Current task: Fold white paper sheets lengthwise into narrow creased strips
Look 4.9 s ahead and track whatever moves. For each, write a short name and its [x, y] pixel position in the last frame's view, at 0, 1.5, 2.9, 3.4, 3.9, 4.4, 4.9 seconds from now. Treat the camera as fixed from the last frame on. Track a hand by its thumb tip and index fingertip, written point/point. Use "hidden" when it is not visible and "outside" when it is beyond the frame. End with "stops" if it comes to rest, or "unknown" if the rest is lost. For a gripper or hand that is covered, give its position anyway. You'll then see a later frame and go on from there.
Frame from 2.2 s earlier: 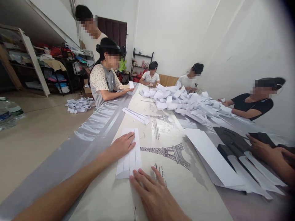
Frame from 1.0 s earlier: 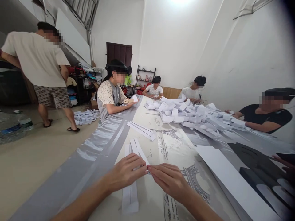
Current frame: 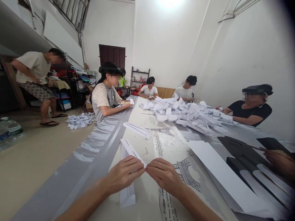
folded white paper strip: [135, 155] [129, 157] [142, 156] [137, 153] [131, 156] [134, 142] [134, 137]
left hand: [142, 170]/[145, 173] [143, 171]/[142, 176] [126, 152]/[132, 152] [113, 148]/[120, 148] [109, 147]/[117, 141] [127, 152]/[129, 147] [132, 158]/[135, 152]
right hand: [149, 170]/[146, 173] [149, 171]/[151, 179] [162, 160]/[159, 160] [164, 159]/[158, 158] [155, 167]/[147, 165] [149, 158]/[146, 152] [149, 150]/[147, 146]

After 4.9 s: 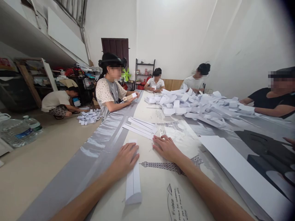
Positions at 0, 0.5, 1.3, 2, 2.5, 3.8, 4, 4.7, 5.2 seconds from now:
folded white paper strip: [139, 132] [142, 140] [133, 145] [136, 159] [128, 176] [148, 148] [149, 147] [149, 142] [147, 138]
left hand: [138, 154]/[140, 148] [137, 149]/[138, 141] [125, 145]/[118, 153] [132, 159]/[127, 170] [143, 159]/[140, 174] [132, 155]/[132, 168] [133, 155]/[133, 169] [134, 151]/[133, 156] [129, 144]/[126, 149]
right hand: [155, 146]/[153, 141] [154, 149]/[152, 152] [164, 138]/[162, 141] [160, 146]/[161, 147] [150, 149]/[151, 155] [172, 135]/[173, 130] [172, 135]/[173, 128] [172, 134]/[170, 134] [172, 135]/[172, 139]

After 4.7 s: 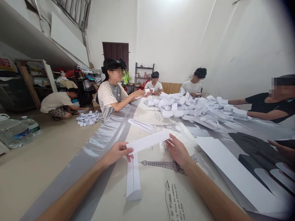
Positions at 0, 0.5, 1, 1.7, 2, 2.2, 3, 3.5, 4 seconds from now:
folded white paper strip: [148, 142] [147, 138] [146, 138] [137, 138] [134, 138] [133, 138] [132, 141] stops
left hand: [135, 150]/[133, 154] [130, 143]/[127, 148] [128, 141]/[125, 149] [125, 136]/[121, 147] [126, 137]/[123, 148] [127, 137]/[123, 149] [131, 143]/[128, 153] [134, 147]/[131, 158] [137, 151]/[133, 162]
right hand: [170, 135]/[168, 134] [169, 135]/[169, 139] [169, 135]/[170, 143] [158, 140]/[163, 150] [156, 142]/[158, 150] [154, 144]/[153, 149] [150, 150]/[148, 153] [145, 157]/[144, 160] [144, 156]/[143, 159]

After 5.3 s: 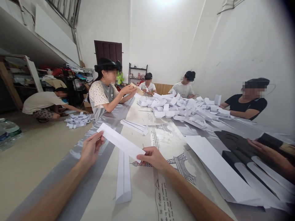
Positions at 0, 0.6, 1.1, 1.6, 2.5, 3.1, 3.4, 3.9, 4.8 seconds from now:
folded white paper strip: [122, 143] [123, 138] [126, 137] [128, 137] [130, 135] stops
white paper sheet: hidden hidden hidden hidden [211, 160] [209, 160] [208, 160] [155, 153] [148, 172]
left hand: [104, 133]/[103, 136] [104, 134]/[104, 134] [104, 134]/[104, 134] [107, 138]/[108, 136] [126, 158]/[133, 158] [126, 161]/[132, 162] [125, 162]/[131, 164] [126, 161]/[134, 160] [132, 164]/[135, 155]
right hand: [137, 157]/[137, 160] [144, 147]/[149, 151] [148, 142]/[147, 144] [144, 147]/[142, 145] [192, 150]/[190, 149] unknown

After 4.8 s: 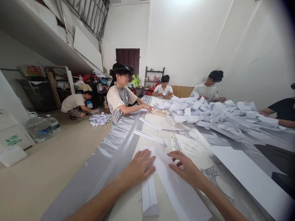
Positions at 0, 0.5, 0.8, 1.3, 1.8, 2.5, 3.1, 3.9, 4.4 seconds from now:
white paper sheet: [173, 180] [168, 180] [169, 181] [167, 183] [168, 183] [169, 184] [170, 189] [170, 192] [169, 189]
left hand: [155, 167]/[157, 158] [156, 168]/[159, 163] [155, 167]/[158, 159] [155, 167]/[155, 159] [153, 163]/[154, 160] [154, 163]/[155, 160] [155, 164]/[158, 155] [160, 169]/[161, 155] [161, 167]/[164, 157]
right hand: [170, 163]/[166, 156] [165, 174]/[158, 162] [165, 175]/[159, 160] [163, 176]/[157, 159] [161, 177]/[156, 160] [160, 178]/[155, 160] [161, 177]/[155, 161] [161, 180]/[159, 163] [161, 179]/[159, 162]

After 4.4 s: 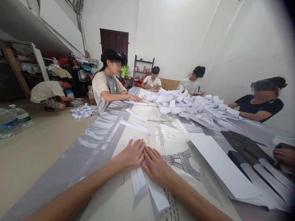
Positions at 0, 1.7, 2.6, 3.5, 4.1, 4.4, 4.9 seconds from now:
white paper sheet: [149, 172] [150, 172] [150, 172] [140, 161] [140, 161] [141, 163] [144, 165]
folded white paper strip with curled end: [137, 168] [137, 168] [137, 168] [137, 168] [137, 168] [137, 168] [125, 159]
left hand: [144, 154]/[147, 145] [150, 158]/[146, 145] [148, 157]/[145, 144] [138, 149]/[138, 146] [134, 148]/[136, 146] [140, 155]/[143, 157] [146, 160]/[146, 161]

